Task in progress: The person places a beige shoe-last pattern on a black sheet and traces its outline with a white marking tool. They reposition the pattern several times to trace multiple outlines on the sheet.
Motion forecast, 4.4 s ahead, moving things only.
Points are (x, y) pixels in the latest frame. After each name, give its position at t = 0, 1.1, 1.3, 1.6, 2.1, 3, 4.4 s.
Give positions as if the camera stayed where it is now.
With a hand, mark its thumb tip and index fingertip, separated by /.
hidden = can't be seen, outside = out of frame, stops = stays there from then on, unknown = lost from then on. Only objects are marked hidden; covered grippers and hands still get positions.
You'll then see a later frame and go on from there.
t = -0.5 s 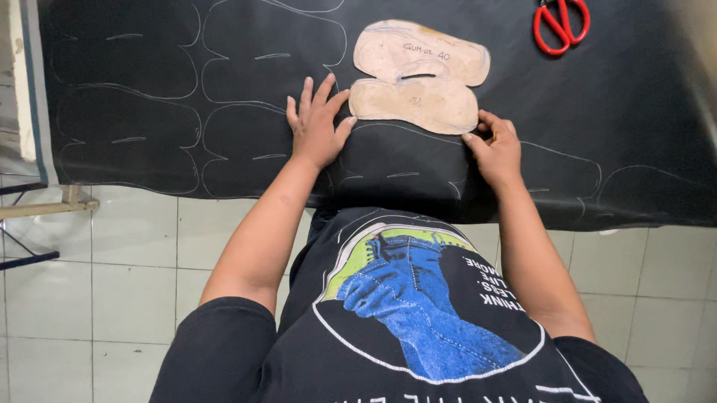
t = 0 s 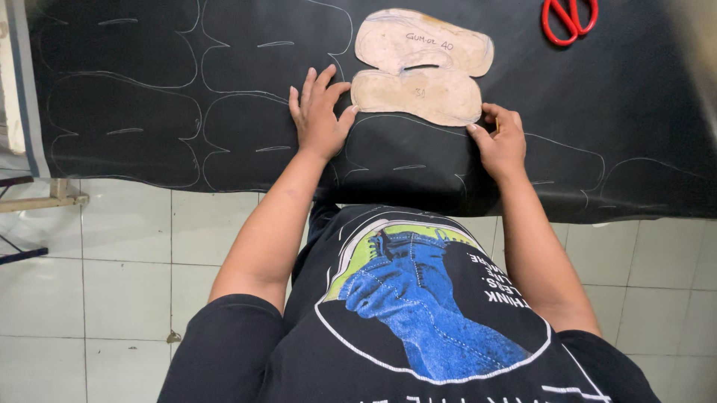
left hand: (356, 110)/(349, 88) (354, 112)/(350, 94) (354, 111)/(350, 95) (353, 111)/(349, 95) (353, 111)/(349, 95) (356, 112)/(358, 98) (442, 144)/(445, 129)
right hand: (471, 129)/(485, 108) (472, 131)/(485, 111) (471, 130)/(485, 110) (471, 129)/(485, 110) (471, 127)/(484, 110) (471, 127)/(484, 111) (383, 105)/(382, 103)

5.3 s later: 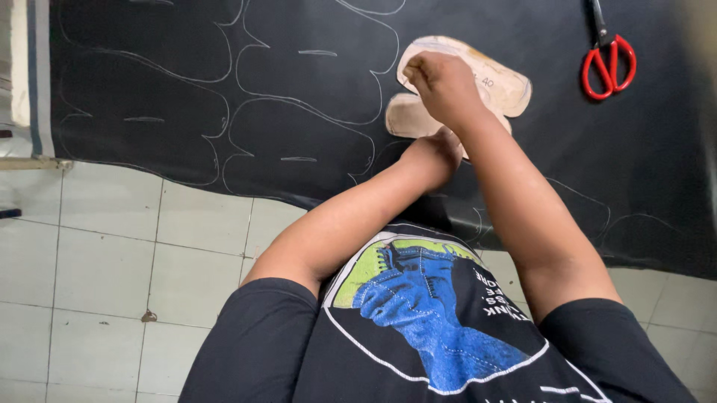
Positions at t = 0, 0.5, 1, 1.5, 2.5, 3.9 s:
thin marking pen: (410, 78) (458, 33) (536, 87) (508, 119) (486, 133) (469, 37)
left hand: (448, 156)/(450, 150) (449, 158)/(450, 152) (440, 159)/(449, 148) (441, 158)/(449, 149) (448, 133)/(450, 136) (394, 177)/(392, 158)
right hand: (408, 71)/(411, 71) (464, 24)/(467, 26) (542, 82)/(541, 83) (515, 112)/(513, 112) (482, 127)/(477, 127) (476, 39)/(479, 25)

